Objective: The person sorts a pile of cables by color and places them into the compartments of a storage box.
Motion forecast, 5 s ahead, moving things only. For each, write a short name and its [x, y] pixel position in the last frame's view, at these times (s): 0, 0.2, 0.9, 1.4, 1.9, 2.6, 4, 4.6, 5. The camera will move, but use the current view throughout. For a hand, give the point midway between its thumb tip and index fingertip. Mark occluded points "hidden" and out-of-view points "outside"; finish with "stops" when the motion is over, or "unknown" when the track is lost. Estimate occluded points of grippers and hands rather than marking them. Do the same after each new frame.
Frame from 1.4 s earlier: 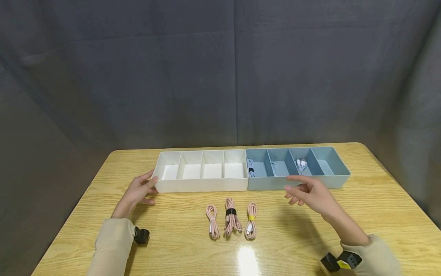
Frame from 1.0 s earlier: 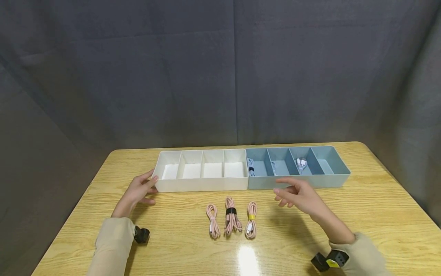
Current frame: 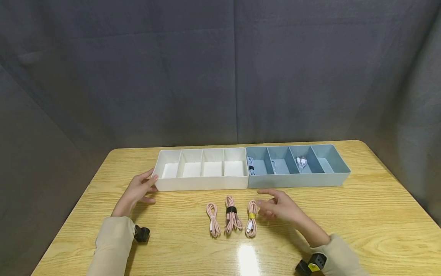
pink cable with yellow tie: [252, 219] [252, 219] [251, 219] [252, 220] [253, 220] [255, 215] [244, 182] [242, 171] [239, 162]
right hand: [256, 193] [253, 196] [250, 200] [248, 205] [250, 205] [251, 199] [242, 169] [239, 157] [238, 151]

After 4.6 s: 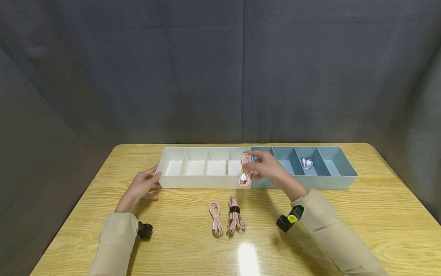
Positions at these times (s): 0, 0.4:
pink cable with yellow tie: [246, 171] [244, 162]

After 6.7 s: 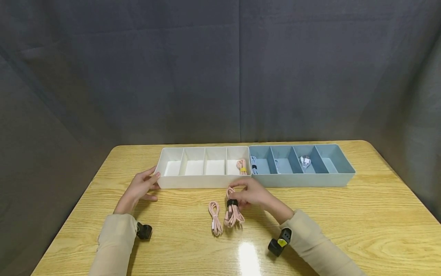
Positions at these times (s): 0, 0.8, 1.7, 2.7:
pink cable with black strap: [233, 207] [232, 197] [228, 175] [224, 159]
right hand: [229, 189] [229, 178] [227, 160] [226, 148]

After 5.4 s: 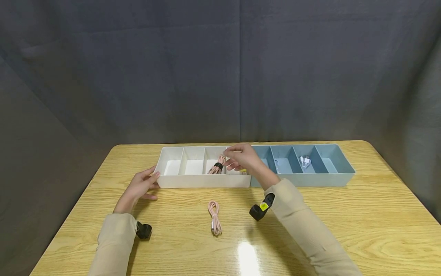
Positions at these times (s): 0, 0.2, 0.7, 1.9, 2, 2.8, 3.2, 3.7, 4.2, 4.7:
plain pink coiled cable: [215, 219] [215, 219] [215, 219] [215, 219] [215, 219] [215, 219] [214, 218] [215, 218] [216, 216] [212, 207]
right hand: [224, 152] [224, 153] [223, 157] [217, 182] [216, 185] [213, 196] [212, 201] [214, 205] [213, 202] [211, 192]

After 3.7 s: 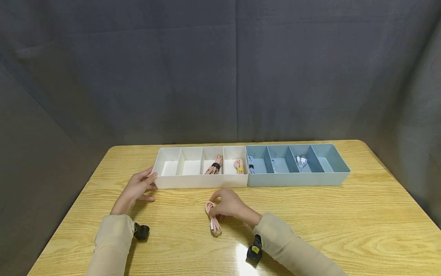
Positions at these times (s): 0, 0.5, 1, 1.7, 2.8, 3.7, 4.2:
plain pink coiled cable: [213, 219] [214, 216] [210, 207] [205, 192] [198, 171] [192, 160] [187, 167]
right hand: [212, 205] [211, 202] [209, 193] [205, 178] [199, 161] [199, 151] [203, 154]

